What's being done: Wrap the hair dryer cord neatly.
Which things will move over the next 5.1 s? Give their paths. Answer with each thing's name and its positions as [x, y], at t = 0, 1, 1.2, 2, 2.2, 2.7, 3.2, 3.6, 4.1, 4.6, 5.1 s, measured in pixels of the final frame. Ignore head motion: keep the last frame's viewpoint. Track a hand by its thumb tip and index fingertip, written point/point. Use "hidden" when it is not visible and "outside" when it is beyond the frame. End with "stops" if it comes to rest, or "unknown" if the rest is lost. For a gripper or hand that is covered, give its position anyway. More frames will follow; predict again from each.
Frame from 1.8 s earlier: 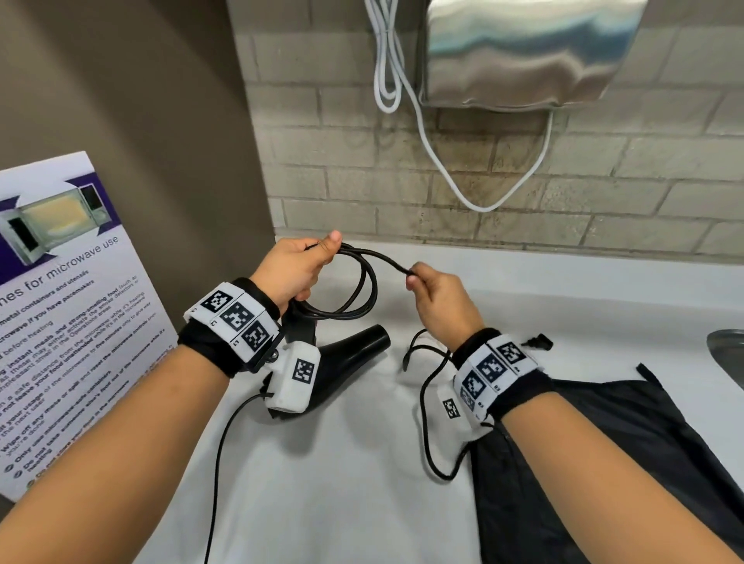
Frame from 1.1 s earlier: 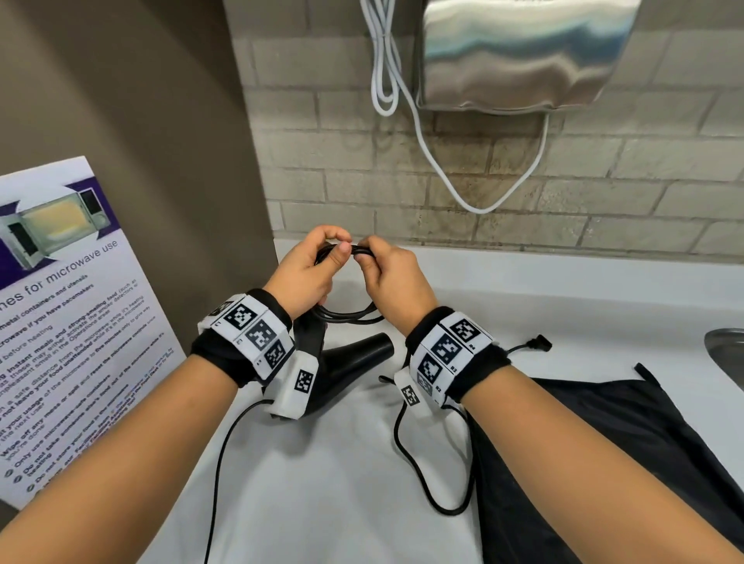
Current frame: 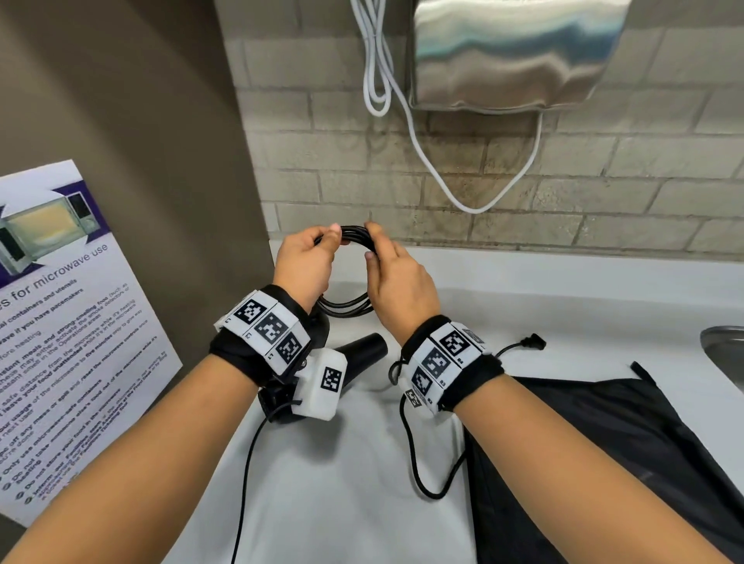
black power cord: [351, 271] [362, 273] [368, 273] [386, 281] [384, 280] [382, 280] [378, 278] [381, 280] [383, 285] [383, 279] [374, 278]
black hair dryer: [325, 366] [337, 372] [340, 371] [344, 371] [344, 370] [346, 371] [343, 369] [342, 370] [336, 371] [334, 368] [333, 365]
left hand: [335, 224]/[343, 246] [349, 222]/[353, 252] [353, 222]/[356, 252] [369, 228]/[372, 260] [371, 229]/[373, 261] [369, 227]/[372, 258] [372, 228]/[375, 253] [373, 228]/[388, 229] [376, 240]/[383, 245] [368, 239]/[377, 227] [349, 229]/[360, 227]
right hand: [366, 250]/[363, 217] [379, 242]/[373, 234] [391, 242]/[382, 226] [495, 354]/[494, 353] [499, 330]/[498, 335] [438, 261]/[421, 257] [391, 293]/[403, 291] [386, 269]/[406, 243] [417, 223]/[411, 226] [512, 259]/[507, 254] [473, 300]/[505, 260]

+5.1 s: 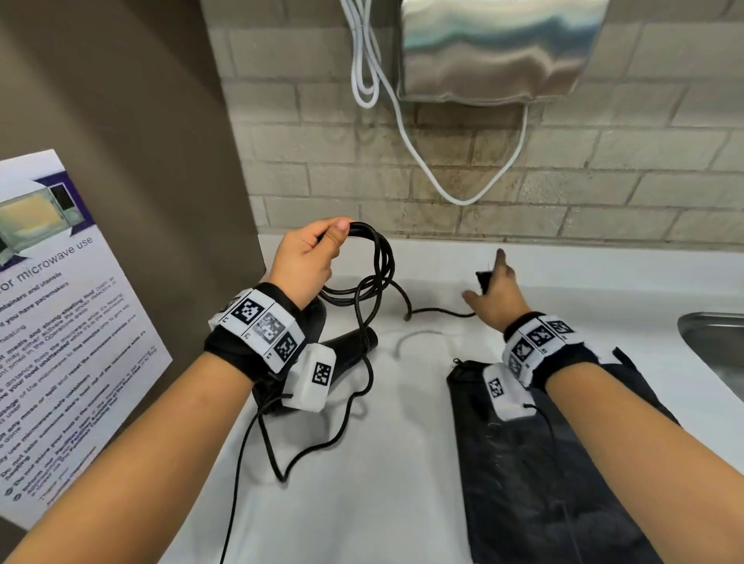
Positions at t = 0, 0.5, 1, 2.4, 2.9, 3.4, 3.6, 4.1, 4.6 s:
black hair dryer: [325, 355] [326, 356] [323, 359] [326, 369] [333, 380] stops
left hand: [339, 220]/[351, 218] [338, 218]/[351, 218] [347, 226]/[359, 221] [337, 223]/[352, 239] [336, 229]/[360, 239] [334, 223]/[358, 231] [329, 225]/[354, 232] [342, 233]/[364, 245] [344, 228]/[364, 232]
right hand: [462, 290]/[493, 251] [407, 253]/[395, 257] [512, 275]/[497, 270] [376, 302]/[358, 297] [514, 281]/[507, 286] [416, 303]/[407, 256] [391, 286]/[375, 289] [422, 256]/[417, 266] [459, 275]/[451, 263]

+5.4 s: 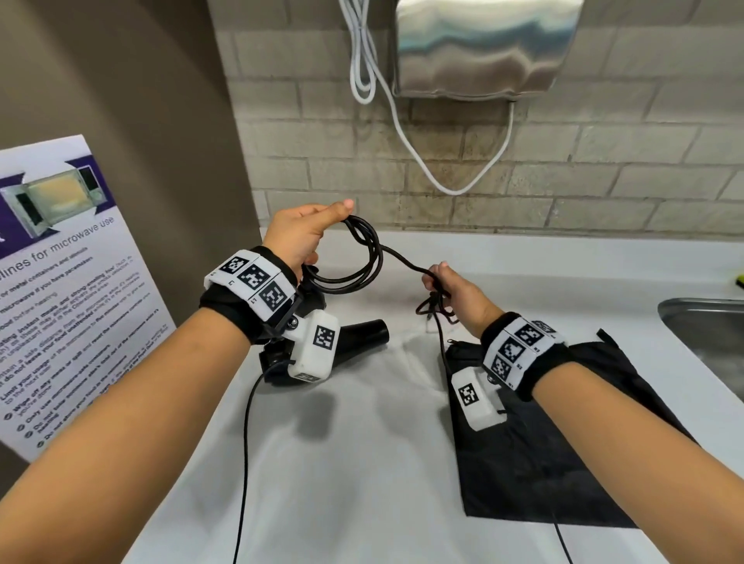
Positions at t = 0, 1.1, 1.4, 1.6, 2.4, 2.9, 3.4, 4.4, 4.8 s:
black power cord: [351, 256] [353, 245] [358, 249] [360, 248] [360, 251] [371, 269] [362, 262] [366, 267] [357, 251]
left hand: [350, 198]/[344, 215] [346, 195]/[342, 203] [355, 199]/[348, 206] [356, 202]/[350, 205] [351, 204]/[346, 206] [368, 229]/[370, 230] [345, 224]/[358, 223] [370, 234]/[369, 251] [352, 212]/[353, 230]
right hand: [434, 262]/[428, 290] [461, 266]/[454, 274] [461, 271]/[452, 249] [475, 280]/[464, 259] [397, 292]/[380, 260] [396, 245]/[385, 256] [384, 234]/[375, 240] [363, 185]/[361, 188] [364, 239]/[368, 255]

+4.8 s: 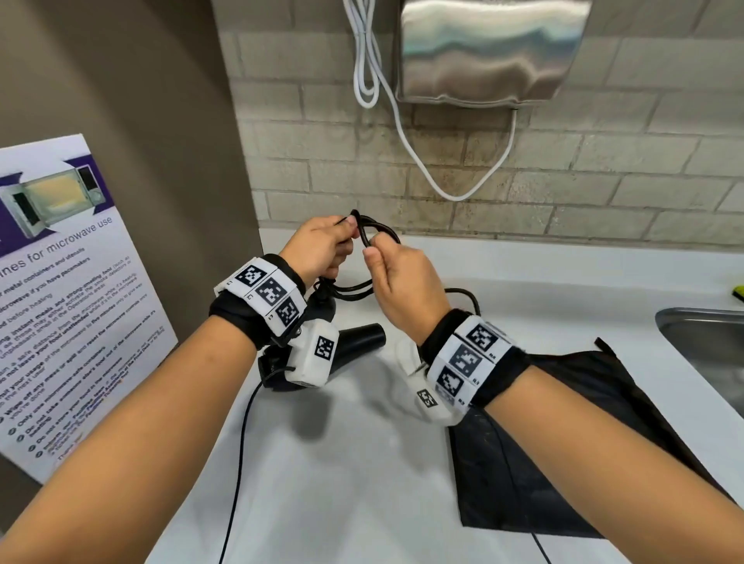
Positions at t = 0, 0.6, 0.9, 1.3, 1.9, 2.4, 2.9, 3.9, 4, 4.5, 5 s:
black power cord: [358, 257] [364, 256] [367, 259] [361, 253] [372, 260] [373, 262] [373, 261] [370, 254] stops
left hand: [353, 217]/[354, 236] [352, 198]/[354, 233] [362, 209]/[351, 235] [342, 205]/[345, 231] [355, 210]/[361, 237] [358, 212]/[365, 239] [357, 212]/[367, 237] [353, 204]/[365, 230] stops
right hand: [365, 246]/[369, 262] [361, 265]/[365, 278] [374, 273]/[369, 276] [394, 298]/[388, 308] [453, 291]/[440, 297] [402, 312]/[409, 330] [448, 265]/[427, 260] [449, 238]/[433, 232] [435, 238]/[422, 244] [414, 237]/[405, 241] [391, 257]/[391, 256]

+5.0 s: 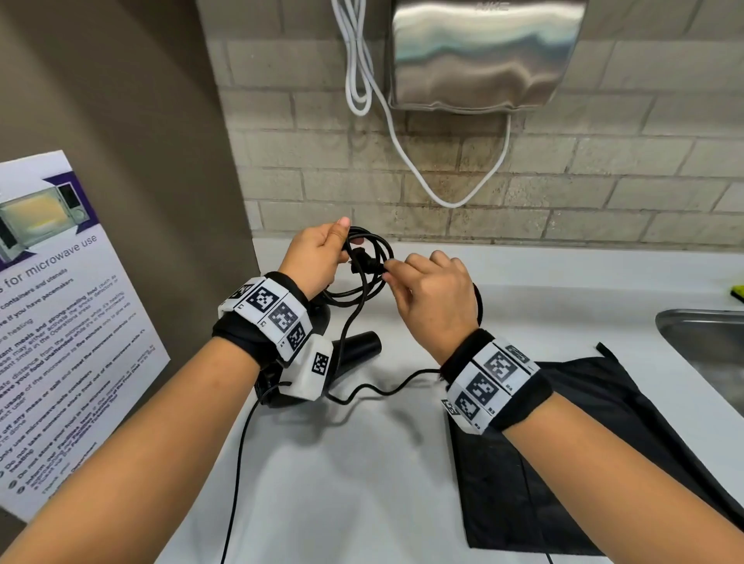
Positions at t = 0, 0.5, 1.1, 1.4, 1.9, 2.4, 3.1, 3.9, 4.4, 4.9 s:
black power cord: [362, 269] [363, 279] [372, 280] [367, 276] [342, 271] [348, 271] [340, 275] [371, 282] [369, 277] [343, 281]
black hair dryer: [324, 359] [324, 360] [326, 363] [328, 360] [315, 360] [315, 357] [304, 358] [327, 355] [326, 359] [316, 366]
left hand: [343, 217]/[360, 239] [354, 231]/[370, 254] [361, 238]/[371, 253] [350, 234]/[360, 250] [324, 226]/[333, 247] [323, 228]/[334, 250] [311, 245]/[331, 245] [346, 241]/[368, 246] [345, 246]/[371, 254] [313, 244]/[335, 245]
right hand: [388, 270]/[388, 269] [373, 257]/[396, 221] [384, 264]/[398, 240] [434, 235]/[450, 219] [525, 304]/[505, 292] [404, 286]/[379, 254] [485, 276]/[467, 279] [381, 299]/[360, 280] [423, 251]/[413, 257] [511, 307]/[505, 311]

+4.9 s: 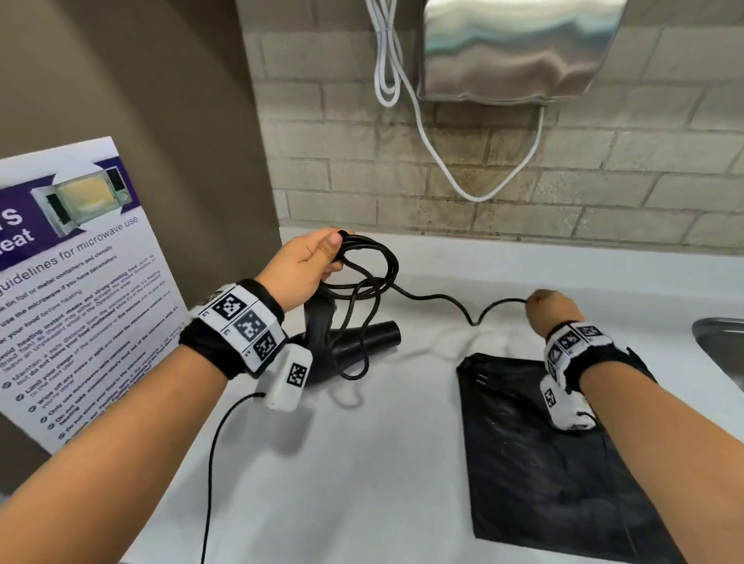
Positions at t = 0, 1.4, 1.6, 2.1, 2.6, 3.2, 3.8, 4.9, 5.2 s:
black power cord: [364, 270] [379, 272] [377, 275] [382, 286] [383, 286] [389, 280] [380, 258] [386, 259] [387, 260]
black hair dryer: [334, 350] [344, 350] [345, 350] [342, 351] [344, 350] [346, 348] [345, 343] [347, 348] [351, 348]
left hand: [335, 232]/[357, 234] [358, 228]/[371, 252] [362, 234]/[369, 253] [379, 245]/[383, 255] [380, 247]/[384, 256] [392, 246]/[394, 262] [378, 223]/[383, 235] [383, 219]/[377, 240] [383, 218]/[377, 237]
right hand: [534, 305]/[527, 309] [454, 305]/[432, 266] [398, 311]/[365, 281] [422, 264]/[413, 269] [411, 265]/[406, 273] [415, 201]/[410, 207] [403, 238]/[412, 270] [401, 289]/[401, 291] [478, 311]/[466, 297]

